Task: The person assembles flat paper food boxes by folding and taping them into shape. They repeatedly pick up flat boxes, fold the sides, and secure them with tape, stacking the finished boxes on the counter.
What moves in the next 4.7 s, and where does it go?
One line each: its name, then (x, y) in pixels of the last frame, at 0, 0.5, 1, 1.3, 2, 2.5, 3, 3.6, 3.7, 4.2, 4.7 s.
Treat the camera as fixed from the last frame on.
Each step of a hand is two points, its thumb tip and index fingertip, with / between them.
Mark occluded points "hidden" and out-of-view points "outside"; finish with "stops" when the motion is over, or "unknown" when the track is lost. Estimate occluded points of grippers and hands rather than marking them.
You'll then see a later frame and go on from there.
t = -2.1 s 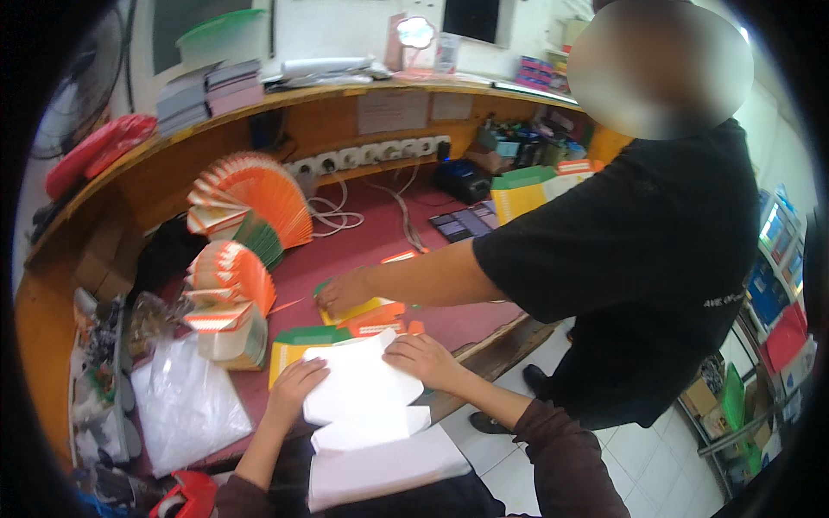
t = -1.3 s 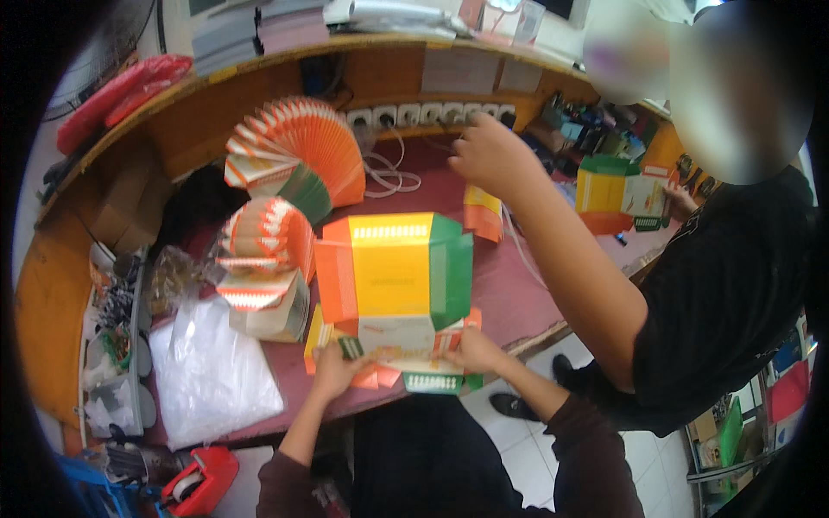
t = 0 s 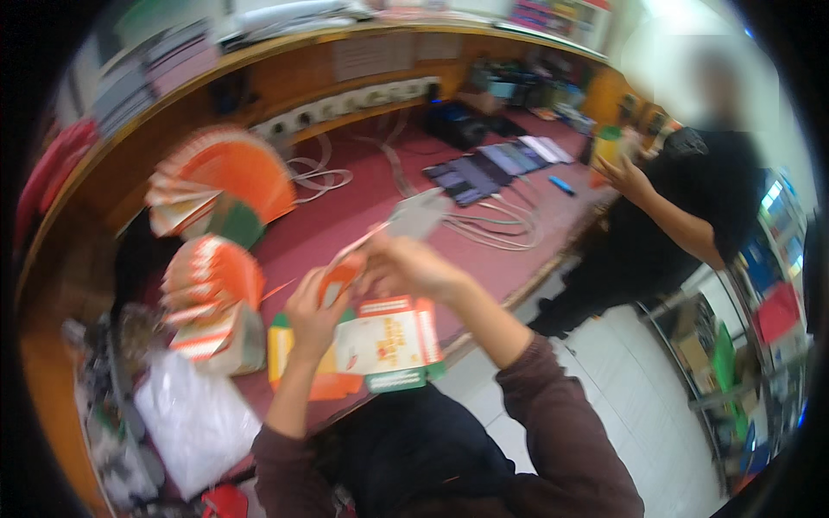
stack of flat paper box blanks: (382, 240) (399, 376) (394, 381) (395, 385) (387, 374) (370, 328) (364, 320) (362, 312) (362, 314) (365, 302) (363, 308)
left hand: (349, 288)/(337, 268) (383, 348)/(365, 340) (378, 338)/(351, 323) (374, 333)/(351, 319) (315, 344)/(316, 355) (300, 351)/(295, 336) (293, 328)/(298, 328) (372, 395)/(353, 388) (381, 393)/(358, 383) (364, 346)/(351, 334) (355, 378)/(343, 366)
right hand: (370, 238)/(350, 262) (374, 334)/(397, 305) (362, 322)/(381, 314) (356, 321)/(371, 313) (463, 375)/(467, 375) (454, 310)/(453, 295) (446, 306)/(455, 287) (405, 373)/(402, 353) (406, 377)/(407, 360) (383, 338)/(371, 326) (419, 321)/(406, 304)

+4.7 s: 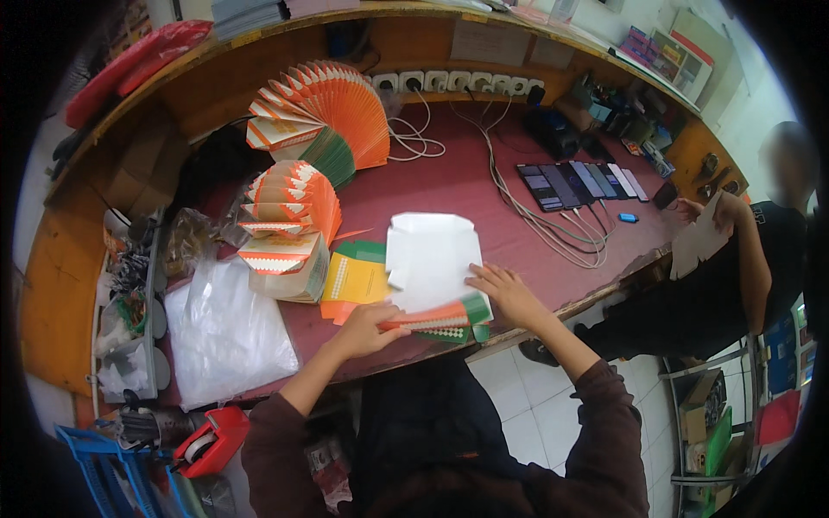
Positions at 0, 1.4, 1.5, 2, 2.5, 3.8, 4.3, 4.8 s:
stack of flat paper box blanks: (434, 275) (417, 296) (424, 293) (472, 288) (438, 308) (417, 294) (422, 284) (438, 295)
left hand: (406, 338)/(398, 323) (360, 309)/(343, 272) (364, 300)/(347, 266) (413, 284)/(384, 252) (479, 263)/(476, 245) (471, 309)/(458, 257) (471, 322)/(455, 265) (331, 343)/(306, 320)
right hand: (480, 302)/(473, 283) (477, 280)/(490, 262) (487, 285)/(502, 269) (537, 263)/(540, 253) (508, 258)/(510, 258) (487, 291)/(503, 263) (494, 283)/(501, 261) (512, 243)/(512, 236)

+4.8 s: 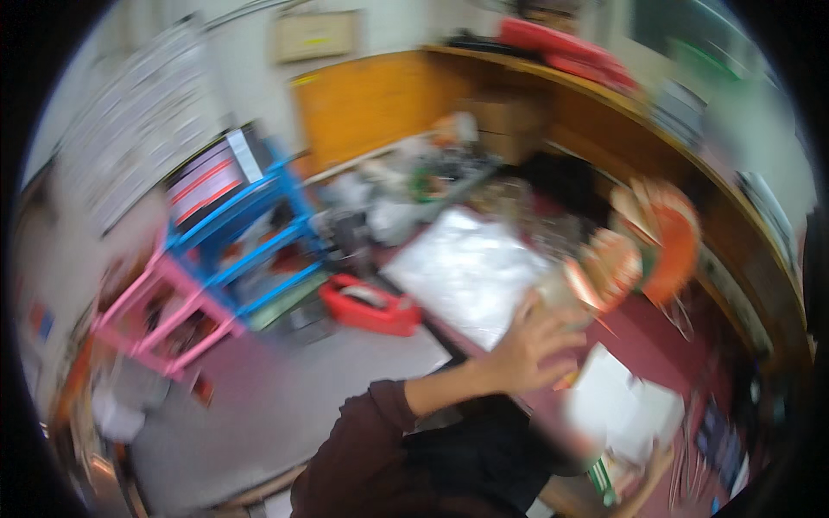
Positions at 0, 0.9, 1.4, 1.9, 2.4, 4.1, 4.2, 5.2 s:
orange, yellow and green paper food box: (631, 408) (652, 382) (615, 386) (605, 406) (601, 386) (568, 439) (569, 445) (431, 508)
left hand: (561, 364)/(571, 336) (436, 278)/(429, 249) (604, 433)/(609, 409) (602, 470)/(609, 456) (589, 448)/(594, 421) (558, 498)/(567, 475) (555, 502)/(564, 482) outside
right hand: (658, 441)/(661, 438) (684, 426)/(689, 428) (616, 433)/(637, 425) (627, 455)/(620, 455) (560, 449)/(589, 429) (585, 484)/(597, 476) (585, 487)/(594, 480) outside

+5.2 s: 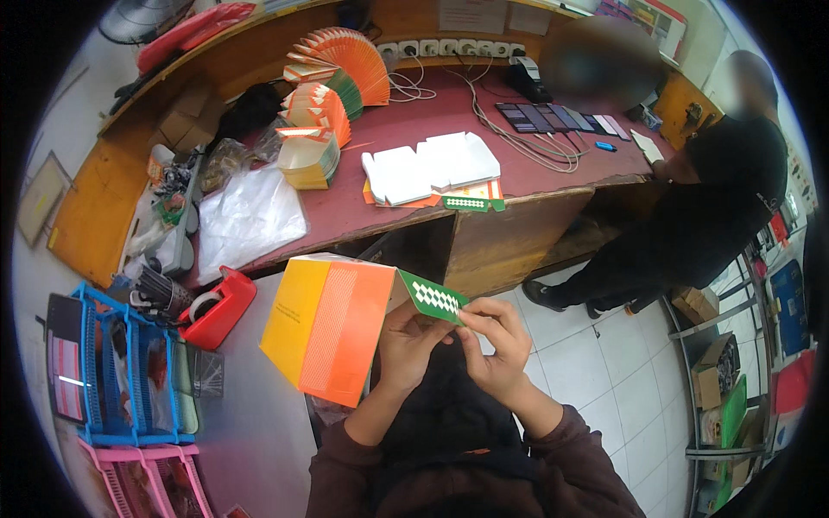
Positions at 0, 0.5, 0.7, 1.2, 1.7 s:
orange, yellow and green paper food box: (369, 317) (360, 309) (341, 278) (419, 332) (409, 351)
left hand: (448, 322)/(444, 303) (441, 336)/(436, 315) (397, 308)/(406, 294) (431, 318)/(418, 299) (440, 336)/(439, 333)
right hand: (457, 330)/(459, 316) (443, 340)/(443, 322) (432, 337)/(432, 308) (455, 311)/(462, 302) (454, 328)/(456, 321)

